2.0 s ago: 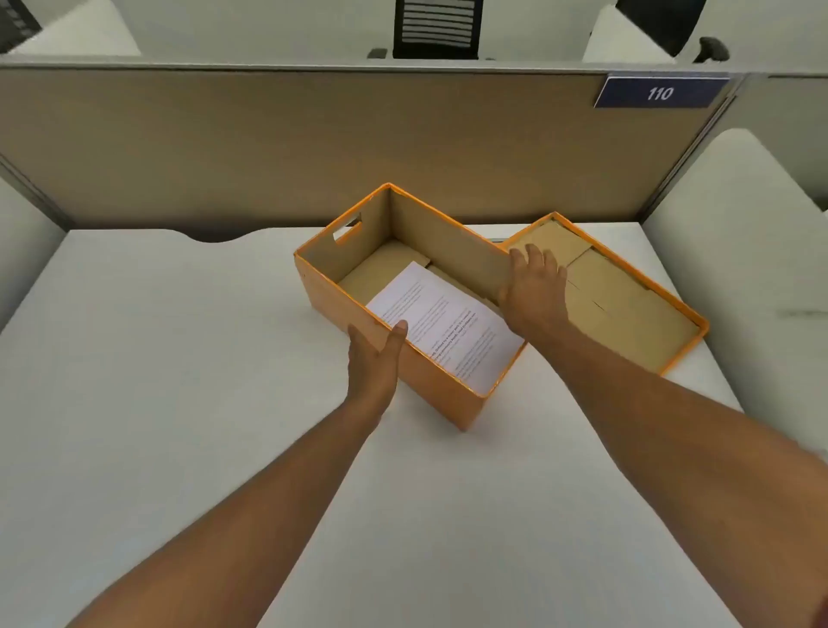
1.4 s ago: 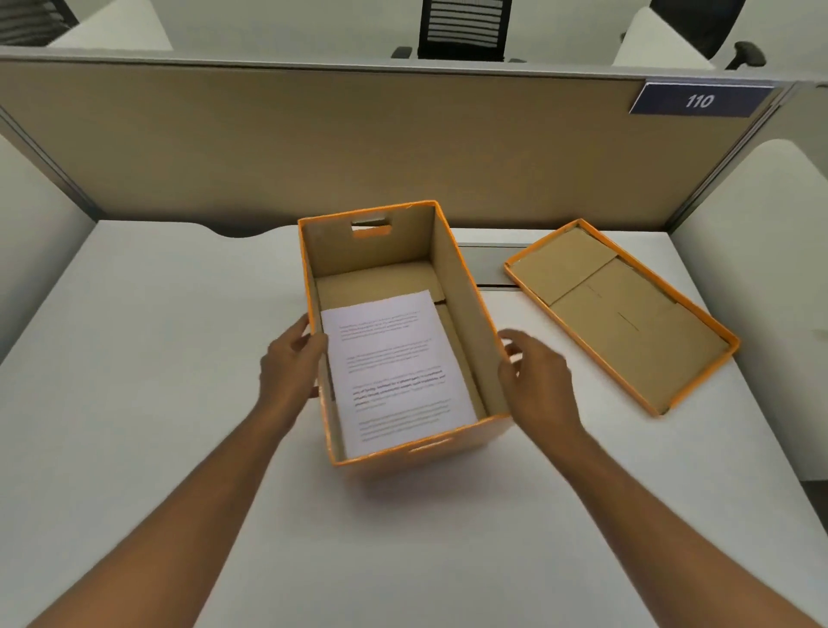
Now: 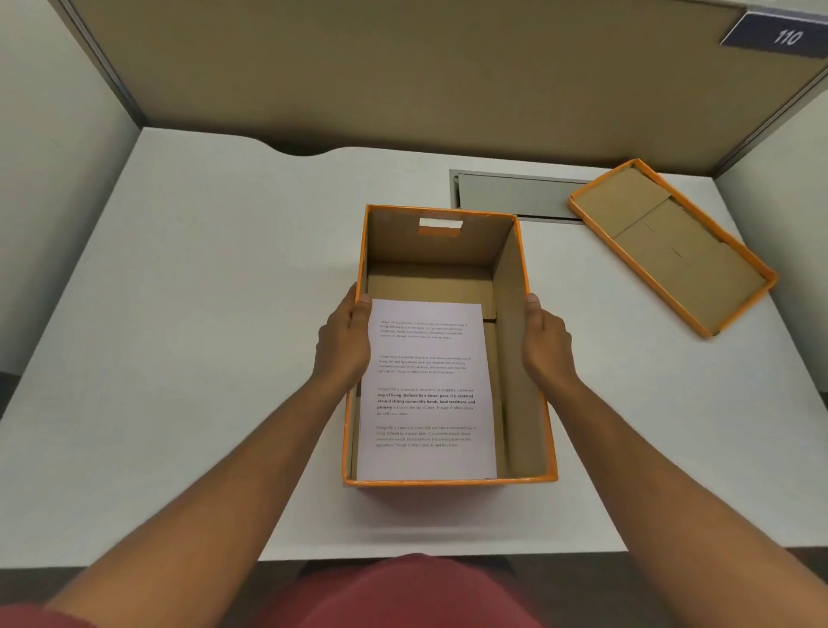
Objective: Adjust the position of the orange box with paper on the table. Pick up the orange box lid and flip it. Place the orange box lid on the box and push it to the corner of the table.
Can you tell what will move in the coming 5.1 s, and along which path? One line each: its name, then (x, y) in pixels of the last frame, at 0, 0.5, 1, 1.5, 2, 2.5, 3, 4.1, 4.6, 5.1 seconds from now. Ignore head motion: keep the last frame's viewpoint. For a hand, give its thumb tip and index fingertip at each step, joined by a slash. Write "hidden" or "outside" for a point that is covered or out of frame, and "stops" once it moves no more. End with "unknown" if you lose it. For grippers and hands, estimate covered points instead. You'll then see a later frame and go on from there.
orange cardboard box: (446, 352) (450, 355) (427, 354) (390, 355) stops
orange box lid: (673, 246) (673, 246) (673, 246) (667, 244) (657, 310) (634, 342) (625, 365) (615, 329) (572, 352) (461, 326)
left hand: (366, 295)/(362, 288) (372, 293)/(359, 286) (403, 323)/(356, 266) (630, 319)/(617, 270) (641, 370)/(625, 336) (647, 406)/(634, 372) (654, 428)/(643, 388) (744, 350)/(699, 301) (646, 356)/(607, 282) (423, 306)/(383, 282)
right hand: (534, 298)/(525, 338) (532, 300)/(523, 339) (533, 303)/(514, 312) (694, 312)/(699, 308) (649, 407)/(648, 386) (682, 404)/(671, 380) (720, 384)/(733, 354) (743, 345)/(733, 319) (669, 347)/(653, 345) (586, 321)/(592, 296)

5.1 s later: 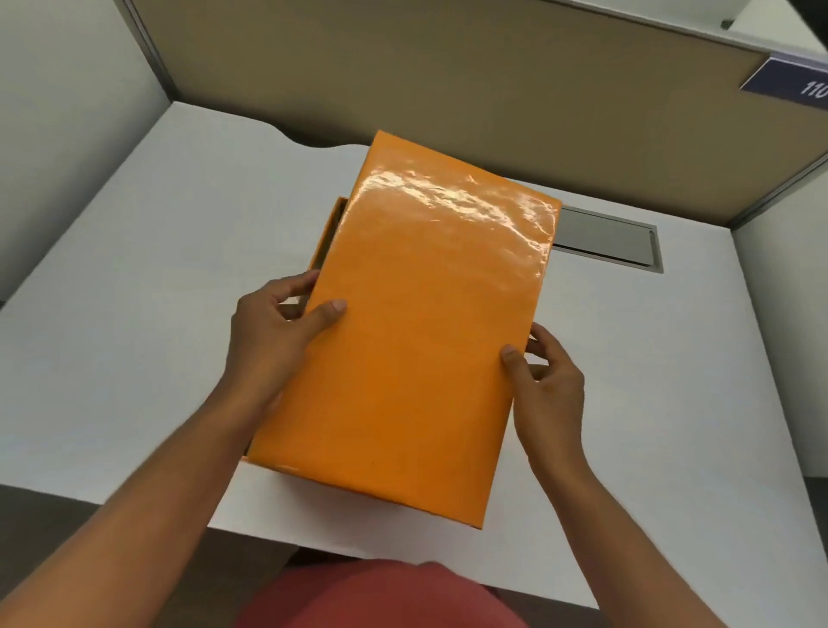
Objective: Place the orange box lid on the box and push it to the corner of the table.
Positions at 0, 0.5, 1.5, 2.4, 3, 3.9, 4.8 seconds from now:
orange cardboard box: (329, 233) (329, 233) hidden hidden (323, 485) (351, 494) (67, 364)
orange box lid: (417, 330) (379, 337) (387, 340) (387, 345) (373, 340) (383, 345) (177, 247)
left hand: (341, 292)/(316, 265) (301, 303)/(289, 283) (322, 234)/(310, 220) (339, 192)/(320, 181) (315, 331)/(295, 306) (340, 349)/(325, 338) (111, 241)/(132, 240)
right hand: (516, 340)/(533, 318) (473, 332)/(489, 312) (482, 280)/(497, 272) (488, 225)/(477, 245) (439, 372)/(476, 356) (410, 387)/(449, 373) (190, 288)/(260, 289)

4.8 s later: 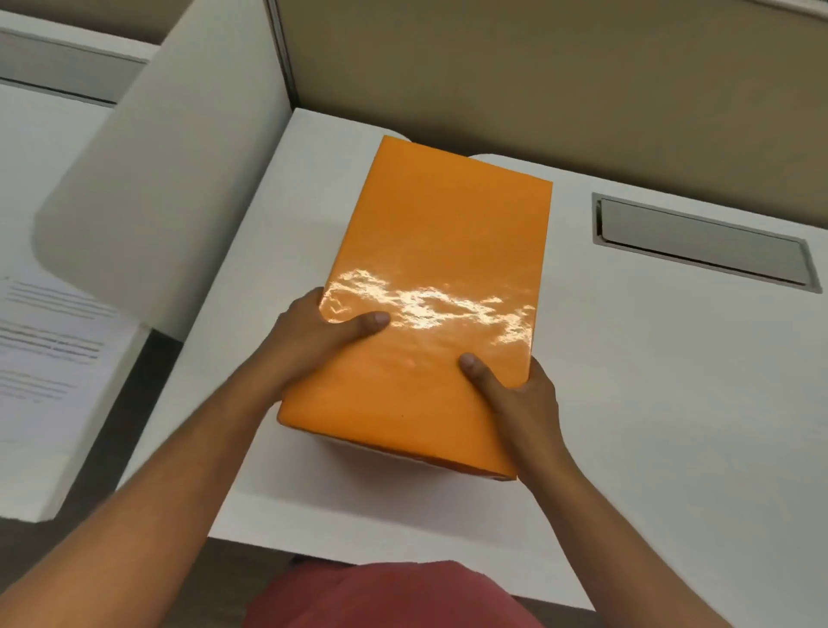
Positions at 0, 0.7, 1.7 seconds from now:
orange cardboard box: (395, 456) (285, 379) (296, 274)
orange box lid: (430, 304) (314, 245) (300, 142)
left hand: (388, 308)/(363, 291) (271, 246)/(252, 233) (289, 184)/(282, 153)
right hand: (466, 355)/(495, 342) (340, 286)/(391, 282) (299, 187)/(335, 161)

